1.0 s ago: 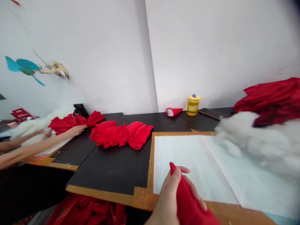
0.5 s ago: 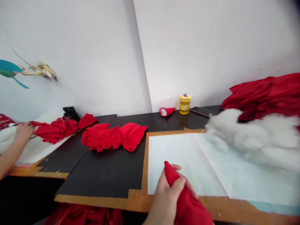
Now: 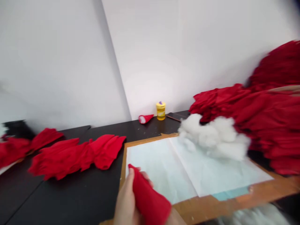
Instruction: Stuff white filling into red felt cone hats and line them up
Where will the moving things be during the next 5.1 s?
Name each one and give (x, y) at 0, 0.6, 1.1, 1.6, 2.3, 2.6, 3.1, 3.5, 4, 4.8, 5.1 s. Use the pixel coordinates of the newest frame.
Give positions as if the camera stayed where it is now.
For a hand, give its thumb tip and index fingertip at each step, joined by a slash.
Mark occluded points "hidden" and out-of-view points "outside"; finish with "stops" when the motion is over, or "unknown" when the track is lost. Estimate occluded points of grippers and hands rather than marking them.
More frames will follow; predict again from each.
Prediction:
red felt cone hat: (149, 199) (138, 168) (147, 180) (147, 180) (147, 180) (147, 180) (147, 180) (147, 180) (147, 180) (144, 171) (143, 178)
handful of white filling: hidden (191, 126) (181, 135) (166, 141) (157, 143) (156, 143) (157, 144) (167, 162) (168, 159) (160, 160) (165, 158)
left hand: (136, 165)/(141, 169) (166, 170)/(170, 166) (180, 140)/(173, 126) (166, 134)/(164, 134) (153, 141)/(154, 140) (156, 145)/(157, 143) (160, 148)/(160, 149) (161, 170)/(169, 160) (157, 168)/(165, 169) (153, 188)/(156, 180) (137, 187)/(139, 188)
right hand: (149, 218)/(141, 201) (190, 118)/(194, 113) (188, 122)/(181, 117) (176, 152)/(172, 132) (170, 147)/(167, 132) (170, 149)/(162, 138) (174, 155)/(163, 142) (176, 170)/(166, 160) (171, 142)/(159, 135) (169, 151)/(163, 139) (174, 153)/(166, 149)

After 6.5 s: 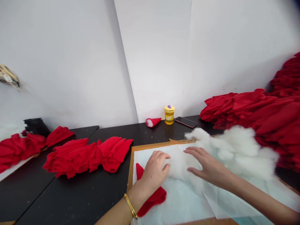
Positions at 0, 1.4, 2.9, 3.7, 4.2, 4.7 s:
handful of white filling: (180, 166) (176, 173) (174, 166) (188, 167) (189, 169) (190, 170)
left hand: (168, 166)/(171, 158) (168, 158)/(170, 162) (166, 172)/(163, 155) (189, 183)/(180, 151) (186, 174)/(186, 169) (178, 172)/(182, 175)
right hand: (189, 167)/(184, 153) (180, 159)/(177, 160) (184, 168)/(180, 156) (196, 184)/(184, 151) (196, 173)/(191, 170) (210, 164)/(209, 171)

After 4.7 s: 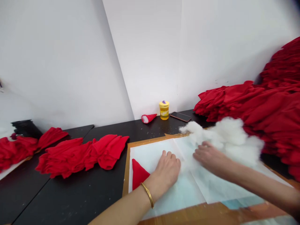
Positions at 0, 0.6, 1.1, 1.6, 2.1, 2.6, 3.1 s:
red felt cone hat: (139, 175) (139, 175) (139, 175) (138, 188) (145, 191) (148, 185) (159, 179)
handful of white filling: (184, 162) (163, 164) (163, 164) (162, 160) (163, 175) (169, 198) (178, 197)
left hand: (173, 165)/(177, 168) (147, 167)/(148, 161) (152, 173)/(155, 166) (140, 198)/(143, 185) (145, 173)/(150, 174) (157, 183)/(163, 176) (168, 189)/(174, 185)
right hand: (203, 156)/(201, 162) (188, 157)/(184, 153) (171, 170)/(165, 153) (165, 162)/(169, 168) (160, 171)/(160, 181) (162, 174)/(156, 180) (166, 175)/(165, 185)

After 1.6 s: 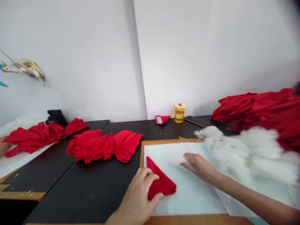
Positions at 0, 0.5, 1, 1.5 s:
red felt cone hat: (160, 180) (171, 191) (186, 194) (205, 192)
handful of white filling: (178, 160) (183, 173) (190, 196) (199, 197)
left hand: (156, 191)/(159, 180) (162, 169)/(166, 171) (177, 180)/(183, 174) (191, 187)/(196, 184)
right hand: (181, 163)/(185, 169) (182, 168)/(179, 179) (183, 171)/(175, 177) (187, 174)/(186, 183)

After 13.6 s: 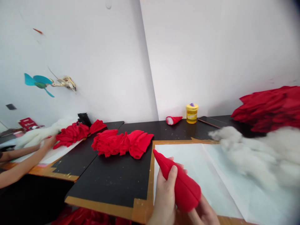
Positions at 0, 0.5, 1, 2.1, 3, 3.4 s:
red felt cone hat: (180, 183) (179, 182) (178, 182) (163, 169) (180, 183) (177, 182)

